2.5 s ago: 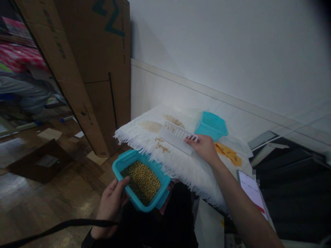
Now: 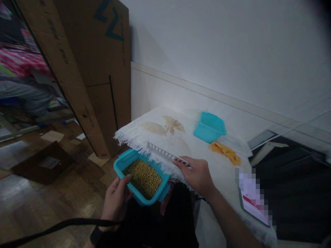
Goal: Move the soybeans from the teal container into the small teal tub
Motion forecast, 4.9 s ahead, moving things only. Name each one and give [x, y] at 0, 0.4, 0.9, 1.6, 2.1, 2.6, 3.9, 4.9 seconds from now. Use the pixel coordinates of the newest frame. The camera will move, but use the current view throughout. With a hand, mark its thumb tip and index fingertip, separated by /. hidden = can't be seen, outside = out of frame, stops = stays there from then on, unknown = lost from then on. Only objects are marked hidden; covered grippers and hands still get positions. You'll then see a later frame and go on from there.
teal container of beans: [142, 178] [141, 180] [141, 178] [144, 180] [146, 182] [146, 181] [146, 182] [156, 187]
white slotted plastic scraper: [167, 158] [193, 141] [179, 121] [182, 128] [183, 135] [183, 134] [190, 141] [189, 152]
loose soybeans: [173, 124] [173, 124] [173, 124] [172, 127] [174, 135] [173, 137] [175, 144] [176, 149]
left hand: [132, 175]/[130, 179] [132, 177]/[131, 178] [133, 176]/[130, 178] [134, 176]/[133, 177] [136, 177]/[134, 180] [136, 178]/[135, 177] [137, 179]/[136, 180] [146, 185]/[146, 184]
right hand: [176, 161]/[173, 161] [200, 146]/[201, 148] [185, 123]/[188, 127] [189, 128]/[190, 129] [194, 135]/[193, 135] [192, 134]/[192, 134] [200, 143]/[199, 142] [201, 158]/[198, 156]

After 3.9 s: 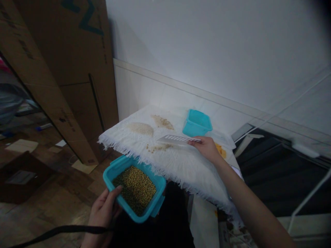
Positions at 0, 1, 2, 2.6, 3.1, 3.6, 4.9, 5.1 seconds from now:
teal container of beans: [134, 189] [145, 192] [148, 194] [148, 194] [149, 194] [148, 194] [145, 192] [145, 193]
white slotted plastic scraper: [179, 141] [178, 152] [193, 162] [194, 166] [194, 167] [193, 169] [187, 167] [187, 166]
loose soybeans: [159, 147] [160, 152] [163, 156] [162, 156] [161, 156] [160, 156] [154, 155] [153, 154]
left hand: [124, 187]/[123, 188] [134, 192]/[134, 191] [137, 194]/[139, 189] [138, 193]/[139, 193] [138, 193]/[139, 194] [137, 194]/[138, 194] [134, 192]/[134, 195] [134, 192]/[134, 194]
right hand: [188, 142]/[187, 141] [190, 156]/[187, 154] [203, 168]/[201, 166] [204, 172]/[202, 170] [205, 174]/[203, 171] [206, 177]/[203, 173] [198, 173]/[195, 171] [197, 172]/[195, 171]

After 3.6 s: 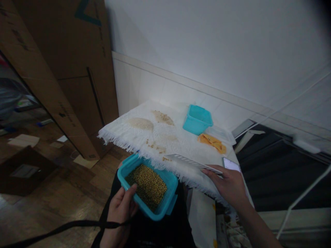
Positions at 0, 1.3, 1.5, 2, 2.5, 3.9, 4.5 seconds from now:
teal container of beans: [148, 187] [145, 185] [145, 185] [144, 185] [142, 184] [136, 181] [137, 181]
white slotted plastic scraper: [192, 163] [187, 161] [186, 160] [184, 160] [179, 157] [169, 153] [168, 152]
loose soybeans: [159, 148] [155, 146] [155, 146] [155, 146] [151, 145] [147, 146] [147, 148]
left hand: [137, 186]/[138, 186] [134, 184]/[133, 187] [134, 184]/[134, 186] [134, 184]/[133, 189] [132, 183]/[132, 184] [126, 180]/[125, 184] [126, 179]/[125, 183]
right hand: [205, 170]/[202, 167] [197, 166]/[195, 164] [196, 166]/[194, 164] [195, 167]/[192, 165] [189, 163]/[187, 161] [180, 158]/[178, 159] [179, 158]/[178, 160]

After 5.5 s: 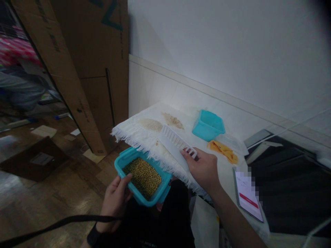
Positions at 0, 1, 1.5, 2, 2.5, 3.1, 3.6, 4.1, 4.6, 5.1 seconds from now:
white slotted plastic scraper: [177, 146] [172, 157] [199, 140] [176, 133] [182, 143] [169, 137] [176, 135] [184, 133] [160, 121] [170, 118]
right hand: [184, 151]/[185, 157] [183, 163]/[184, 169] [202, 148]/[202, 153] [179, 142]/[177, 146] [191, 146]/[190, 146] [179, 136]/[178, 136] unknown

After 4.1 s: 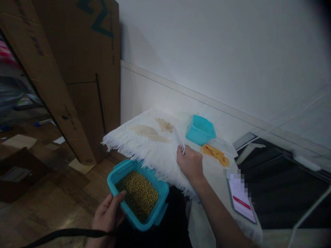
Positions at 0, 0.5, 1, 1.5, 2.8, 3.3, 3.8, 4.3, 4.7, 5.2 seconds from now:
teal container of beans: [138, 194] [140, 195] [140, 195] [140, 195] [144, 197] stops
white slotted plastic scraper: [179, 141] [155, 129] [165, 126] [175, 134] [180, 128] [180, 133] [174, 126] [176, 131] [175, 131] [172, 129]
loose soybeans: [165, 125] [165, 125] [165, 125] [165, 125] [169, 126] [170, 130] [170, 134] stops
left hand: [128, 192]/[126, 192] [130, 192]/[128, 191] [129, 191]/[128, 192] [130, 192]/[128, 192] [134, 192]/[131, 197] [134, 194]/[131, 197] [135, 193]/[133, 194] [133, 193]/[131, 196] [136, 194]/[134, 195] [137, 194]/[134, 192]
right hand: [181, 147]/[181, 152] [157, 139]/[156, 142] [167, 129]/[167, 131] [180, 133]/[179, 137] [184, 132]/[184, 135] [187, 137]/[187, 139] [183, 130]/[183, 132] [187, 135]/[182, 134] [186, 134]/[181, 131] [182, 131]/[178, 131]

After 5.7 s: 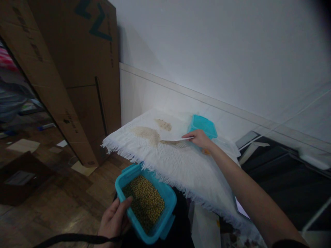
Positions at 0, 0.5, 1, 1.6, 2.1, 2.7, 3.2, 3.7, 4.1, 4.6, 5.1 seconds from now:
teal container of beans: [146, 203] [148, 203] [146, 202] [149, 205] [149, 205] [153, 207] [156, 210] [159, 212] [159, 211] [159, 209] [156, 208]
white slotted plastic scraper: [176, 138] [174, 133] [174, 139] [175, 145] [180, 143] [194, 142] [193, 153] [190, 158] [210, 168] [192, 165] [191, 166]
loose soybeans: [173, 143] [172, 145] [172, 146] [172, 151] [172, 153] [173, 152] [175, 154] [174, 156] [175, 156] [174, 156] [171, 158]
left hand: [135, 197]/[133, 196] [136, 198]/[135, 198] [135, 197]/[134, 198] [137, 198]/[136, 200] [138, 199]/[136, 200] [141, 202]/[140, 203] [144, 201]/[143, 204] [148, 204]/[146, 207] [147, 203]/[145, 209] [149, 205]/[147, 204] [145, 205]/[145, 205]
right hand: [189, 140]/[182, 138] [185, 133]/[181, 131] [186, 139]/[179, 137] [191, 146]/[183, 144] [194, 145]/[187, 143] [202, 149]/[198, 144] [201, 163]/[197, 159] [195, 167]/[191, 160] [213, 174]/[210, 178] [194, 180]/[189, 175] [194, 173]/[191, 172]

